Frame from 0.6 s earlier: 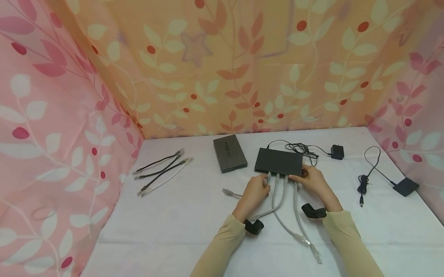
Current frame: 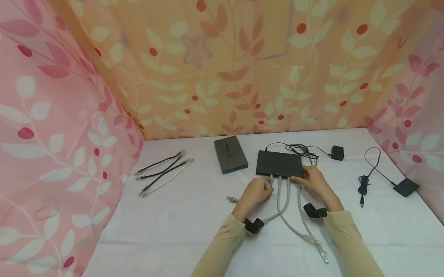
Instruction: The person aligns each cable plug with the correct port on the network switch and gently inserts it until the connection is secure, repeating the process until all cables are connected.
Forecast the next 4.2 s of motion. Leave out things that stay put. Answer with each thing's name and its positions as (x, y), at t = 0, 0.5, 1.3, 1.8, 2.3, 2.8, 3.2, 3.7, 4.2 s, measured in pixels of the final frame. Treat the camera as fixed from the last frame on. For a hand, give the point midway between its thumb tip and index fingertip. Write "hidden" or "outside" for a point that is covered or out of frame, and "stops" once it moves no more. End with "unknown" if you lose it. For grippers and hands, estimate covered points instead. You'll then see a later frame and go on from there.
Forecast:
black network switch: (279, 164) (279, 165) (279, 159) (280, 153) (280, 148) (280, 144) stops
gray ethernet cable: (237, 201) (273, 179) stops
left hand: (271, 184) (266, 174) (272, 177) (274, 170) unknown
right hand: (295, 173) (293, 172) (290, 178) (290, 170) (290, 162) unknown

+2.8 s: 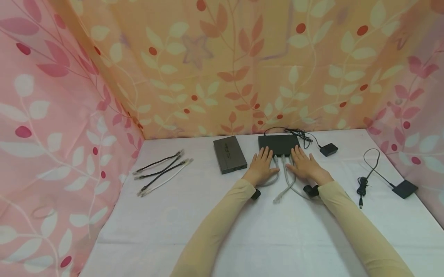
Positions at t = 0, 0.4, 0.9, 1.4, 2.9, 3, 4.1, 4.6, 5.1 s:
left hand: (275, 161) (276, 158) (276, 158) (274, 161) (223, 151) (223, 151) (224, 154) (224, 157) (217, 155)

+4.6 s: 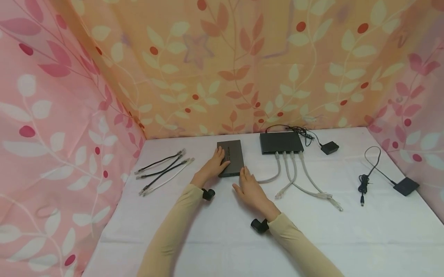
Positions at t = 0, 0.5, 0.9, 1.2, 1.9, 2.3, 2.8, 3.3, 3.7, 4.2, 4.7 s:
gray network switch: (230, 158) (231, 159) (230, 159) (231, 159) (232, 164) (232, 168) (229, 173) stops
left hand: (225, 156) (218, 154) (220, 161) (221, 163) (221, 168) (222, 170) (219, 171) (218, 169) (222, 168) (226, 172) (227, 173)
right hand: (237, 178) (241, 166) (241, 164) (241, 165) (241, 173) (240, 180) (231, 190) (224, 192) (225, 192) (236, 195) (274, 180)

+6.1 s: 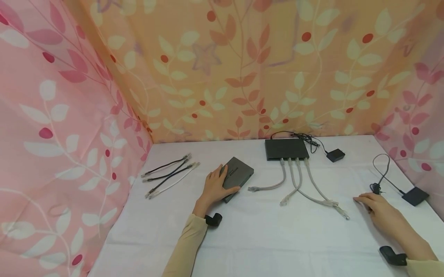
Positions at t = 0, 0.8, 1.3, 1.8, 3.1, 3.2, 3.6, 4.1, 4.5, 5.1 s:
black power adapter with cord: (416, 196) (416, 196) (415, 196) (412, 194) (379, 193) (378, 193) (372, 193) stops
right hand: (363, 207) (359, 197) (344, 177) (323, 168) (264, 180) (262, 180) (255, 181) stops

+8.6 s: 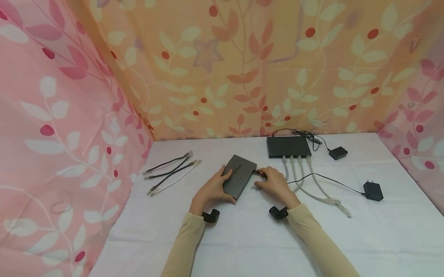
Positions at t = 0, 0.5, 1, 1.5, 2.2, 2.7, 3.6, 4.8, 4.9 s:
gray network switch: (237, 177) (241, 177) (243, 177) (246, 177) (248, 178) stops
left hand: (233, 186) (238, 186) (242, 186) (249, 186) (244, 174) (237, 163) (233, 165) (233, 170) (233, 170)
right hand: (256, 178) (260, 178) (265, 184) (267, 185) (265, 186) (257, 187) (264, 184) (259, 186) (259, 186)

